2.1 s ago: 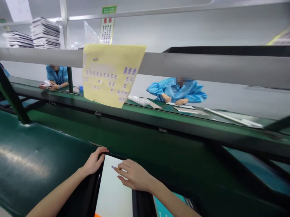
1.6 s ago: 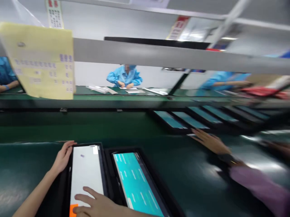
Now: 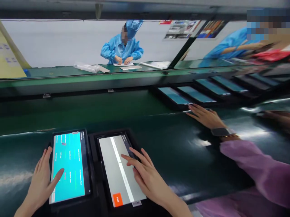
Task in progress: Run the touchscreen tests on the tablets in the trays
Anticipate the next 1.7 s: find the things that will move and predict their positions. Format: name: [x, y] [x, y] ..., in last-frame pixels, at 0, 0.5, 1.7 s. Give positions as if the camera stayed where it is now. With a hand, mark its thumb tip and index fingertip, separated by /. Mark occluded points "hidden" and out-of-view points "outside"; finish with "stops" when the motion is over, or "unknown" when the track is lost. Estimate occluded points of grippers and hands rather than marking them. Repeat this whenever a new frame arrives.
left hand: [60, 168]/[50, 149] [70, 177]/[66, 157] [70, 175]/[66, 154]
right hand: [134, 167]/[123, 159] [132, 169]/[126, 168] [132, 176]/[124, 177]

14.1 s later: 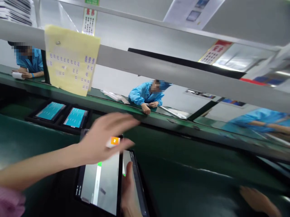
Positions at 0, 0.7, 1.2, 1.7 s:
black-framed touchscreen tablet: [101, 176] [113, 171] [105, 175] [96, 180]
left hand: [127, 149]/[135, 135] [83, 169]/[84, 150] [83, 169]/[91, 159] [68, 152]/[87, 159]
right hand: [125, 158]/[100, 164] [135, 160]/[113, 158] unknown

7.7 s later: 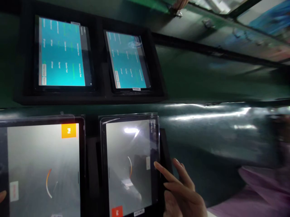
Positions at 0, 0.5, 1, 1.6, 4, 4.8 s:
right hand: [165, 190]/[164, 190] [163, 189]/[162, 188] outside/[197, 214] [200, 209]/[194, 200] [121, 192]/[160, 173] [153, 182]/[141, 158]

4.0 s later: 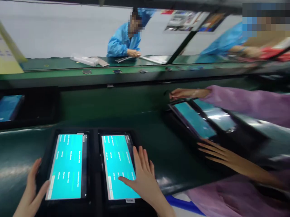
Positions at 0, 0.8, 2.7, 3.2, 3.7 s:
black-framed touchscreen tablet: [69, 166] [69, 166] [38, 183] [59, 184] [72, 185]
left hand: [49, 181]/[40, 162] [88, 146]/[85, 135] [27, 141]/[34, 149] unknown
right hand: [122, 171]/[136, 147] [133, 153]/[132, 148] [131, 145]/[129, 139] [124, 156]/[118, 147] [95, 175]/[89, 158]

